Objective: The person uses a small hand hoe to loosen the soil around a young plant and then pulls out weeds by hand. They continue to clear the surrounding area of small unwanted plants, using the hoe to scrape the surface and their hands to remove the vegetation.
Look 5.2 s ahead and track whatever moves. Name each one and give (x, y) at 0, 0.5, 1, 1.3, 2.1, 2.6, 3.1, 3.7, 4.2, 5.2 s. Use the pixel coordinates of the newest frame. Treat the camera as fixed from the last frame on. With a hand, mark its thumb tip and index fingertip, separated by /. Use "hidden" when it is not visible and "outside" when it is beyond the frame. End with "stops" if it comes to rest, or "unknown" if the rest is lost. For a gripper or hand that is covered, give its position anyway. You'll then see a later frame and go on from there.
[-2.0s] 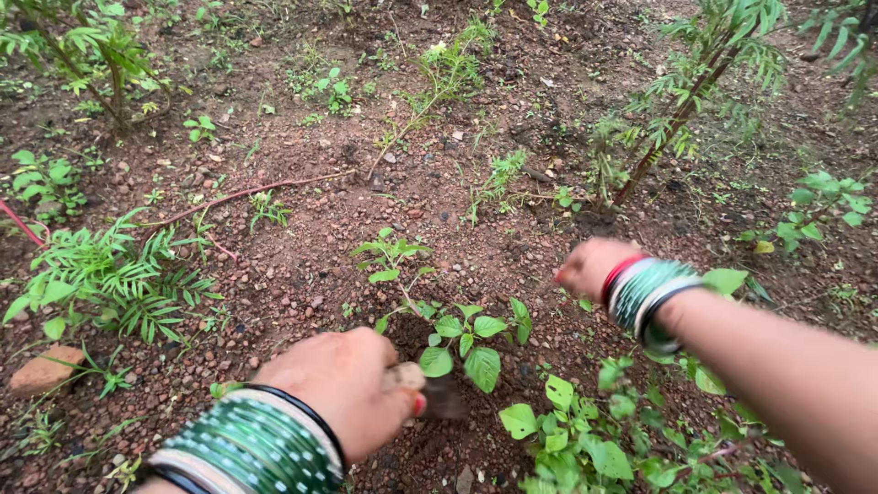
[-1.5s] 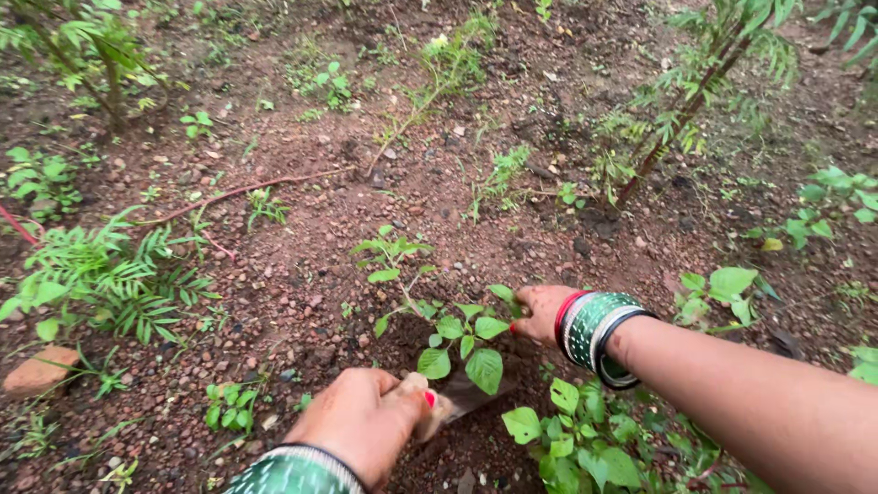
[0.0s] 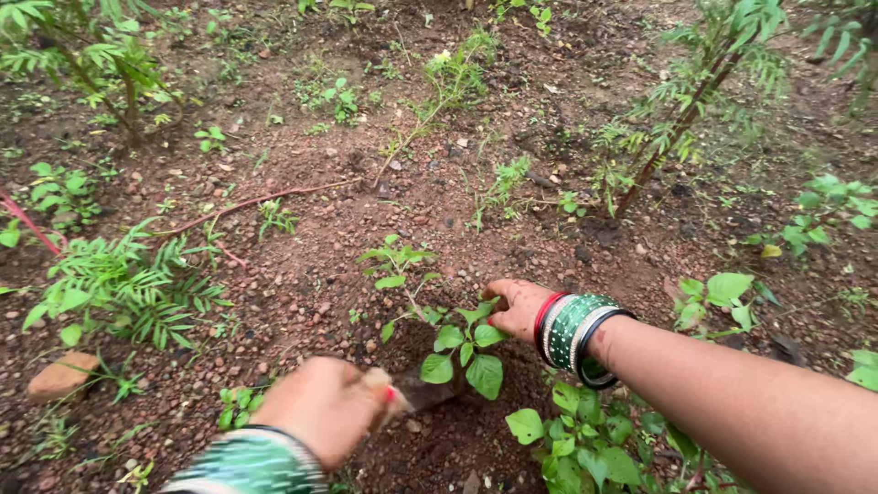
small hand hoe with wooden handle: (387, 395) (401, 397) (377, 360) (384, 344) (389, 308) (387, 314) (381, 326) (370, 357) (397, 376) (400, 380)
left hand: (392, 380)/(371, 403) (404, 390)/(379, 405) (378, 385)/(357, 364) (385, 369)/(377, 324) (387, 334)/(388, 292) (383, 345)/(388, 300) (375, 364)/(375, 320) (376, 385)/(362, 365) (383, 397)/(377, 397) (403, 390)/(368, 394)
right hand: (492, 319)/(486, 296) (493, 309)/(486, 290) (474, 299)/(475, 288) (468, 301)/(467, 294) (459, 309)/(454, 278) (455, 322)/(450, 276) (462, 321)/(451, 305) (469, 333)/(452, 311) (485, 348)/(473, 314) (453, 287)/(460, 268)

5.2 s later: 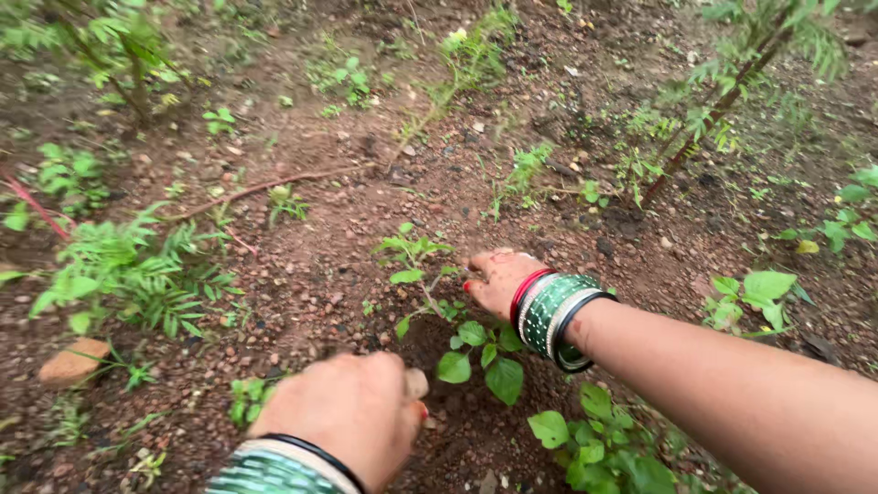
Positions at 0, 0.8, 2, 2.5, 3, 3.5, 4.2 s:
small hand hoe with wooden handle: (416, 386) outside (66, 493) outside outside (108, 458) (73, 420)
left hand: (419, 397)/(382, 400) outside outside outside outside outside/(78, 486) (66, 456)/(51, 449)
right hand: (467, 283)/(474, 262) (263, 349)/(267, 297) (267, 435)/(226, 397) (305, 409)/(296, 404) (273, 398)/(258, 385) (305, 381)/(285, 366) (279, 364)/(265, 350)

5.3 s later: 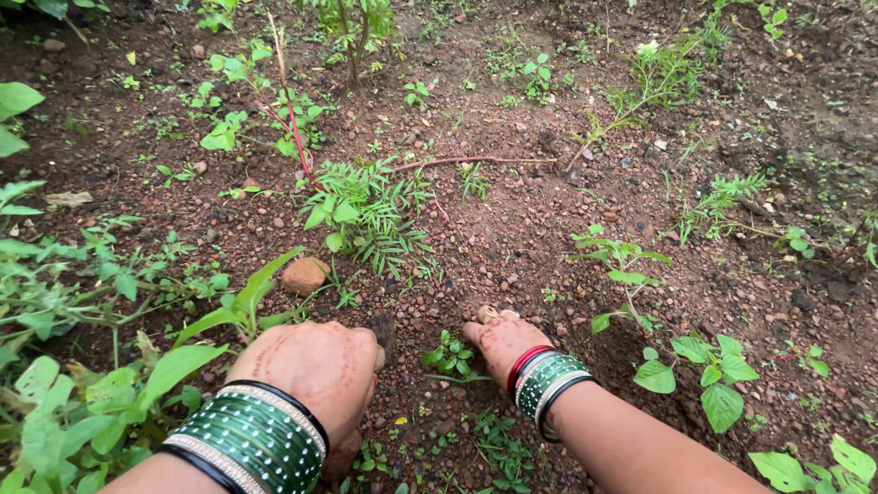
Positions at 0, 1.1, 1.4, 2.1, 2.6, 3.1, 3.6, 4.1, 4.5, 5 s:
small hand hoe with wooden handle: (376, 350) (392, 347) (396, 348) (398, 346) (385, 357) (399, 351) (403, 352) hidden hidden hidden
left hand: (360, 379)/(347, 385) (372, 369)/(361, 377) (377, 370)/(360, 378) (370, 380)/(360, 379) (375, 376)/(349, 373) (381, 374)/(366, 377) (379, 367)/(366, 373) (382, 364)/(369, 371) stops
right hand: (498, 356)/(473, 334) (490, 372)/(496, 342) (527, 390)/(525, 377) (517, 394)/(516, 389) (539, 267)/(566, 235) (494, 440)/(487, 428) (508, 429)/(505, 424) (550, 383)/(535, 373) outside/(480, 476) outside

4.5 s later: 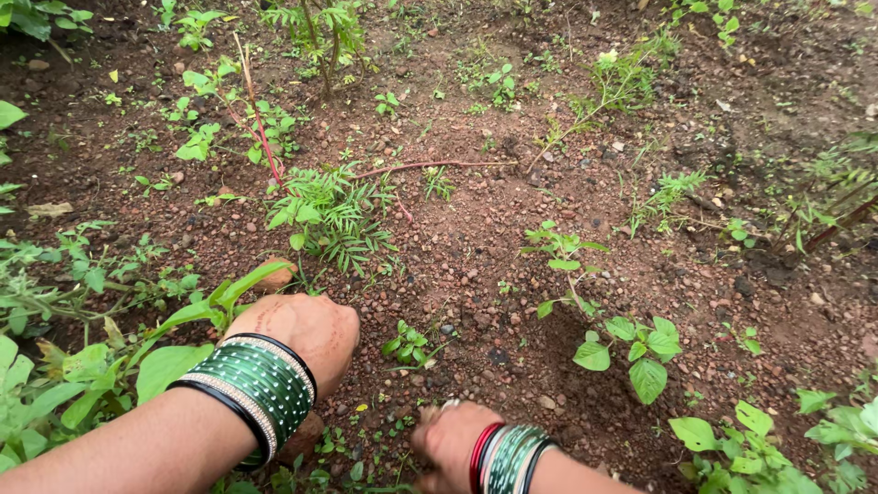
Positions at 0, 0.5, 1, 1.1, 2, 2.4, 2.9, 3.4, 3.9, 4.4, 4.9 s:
small hand hoe with wooden handle: hidden hidden hidden hidden hidden hidden hidden hidden hidden (324, 339) (352, 319)
left hand: (329, 337)/(324, 345) (329, 337)/(323, 347) (331, 345)/(325, 353) (332, 342)/(325, 350) (328, 342)/(322, 350) (329, 344)/(324, 350) (328, 343)/(323, 351) (330, 346)/(324, 354) (329, 345)/(321, 357) (315, 355)/(290, 350) (339, 342)/(336, 332)
right hand: (423, 470)/(436, 453) (438, 488)/(438, 475) (427, 374)/(413, 381) (415, 416)/(402, 423) outside (413, 455)/(395, 447) outside outside (436, 458)/(430, 456) (586, 178)/(596, 181) (455, 329)/(443, 307)

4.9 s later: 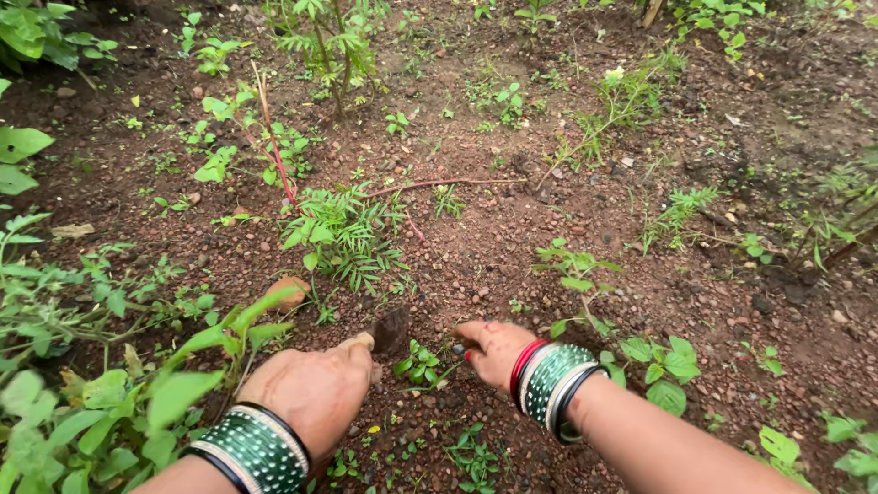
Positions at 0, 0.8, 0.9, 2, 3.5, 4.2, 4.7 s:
small hand hoe with wooden handle: (368, 344) (361, 340) (361, 321) (360, 332) (363, 317) (368, 357) (354, 389)
left hand: (355, 368)/(352, 358) (360, 360)/(344, 348) (349, 362)/(332, 339) (355, 352)/(338, 341) (352, 347)/(347, 332) (356, 382)/(355, 381) (344, 411)/(319, 401)
right hand: (470, 353)/(458, 330) (465, 377)/(458, 327) (468, 379)/(463, 327) (470, 388)/(466, 332) (472, 373)/(471, 323) (478, 388)/(461, 348) (483, 394)/(483, 377)

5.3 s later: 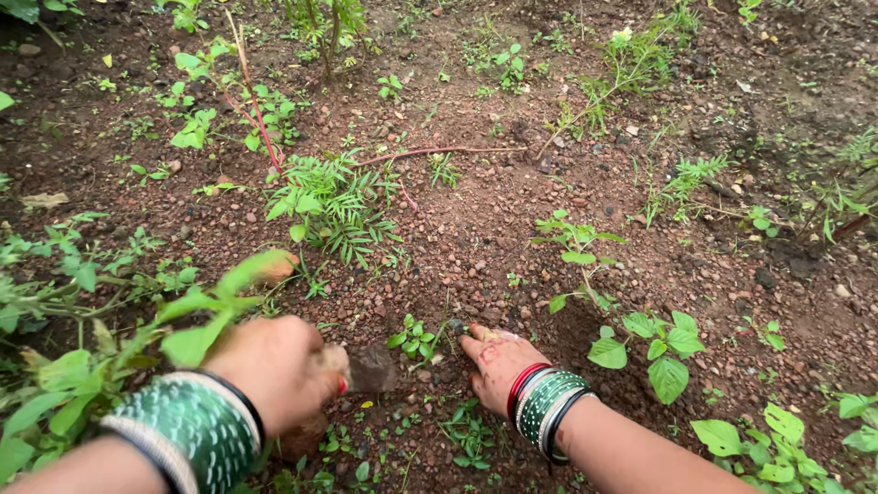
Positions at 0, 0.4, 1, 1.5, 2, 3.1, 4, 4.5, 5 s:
small hand hoe with wooden handle: (338, 368) (322, 355) (352, 396) (341, 405) (355, 404) (316, 349) (331, 296) (469, 257) (526, 343)
left hand: (341, 377)/(304, 378) (322, 371)/(287, 377) (351, 408)/(313, 407) (342, 387)/(321, 409) (347, 414)/(319, 407) (305, 347)/(274, 340) (327, 284)/(306, 294) (450, 336)/(441, 300) (384, 309)/(374, 274)
right hand: (476, 378)/(468, 338) (473, 392)/(467, 349) (474, 381)/(468, 338) (464, 376)/(459, 344) (465, 374)/(439, 349) (494, 375)/(479, 370) (425, 305)/(435, 306) (458, 262)/(454, 273) (527, 360)/(562, 342)

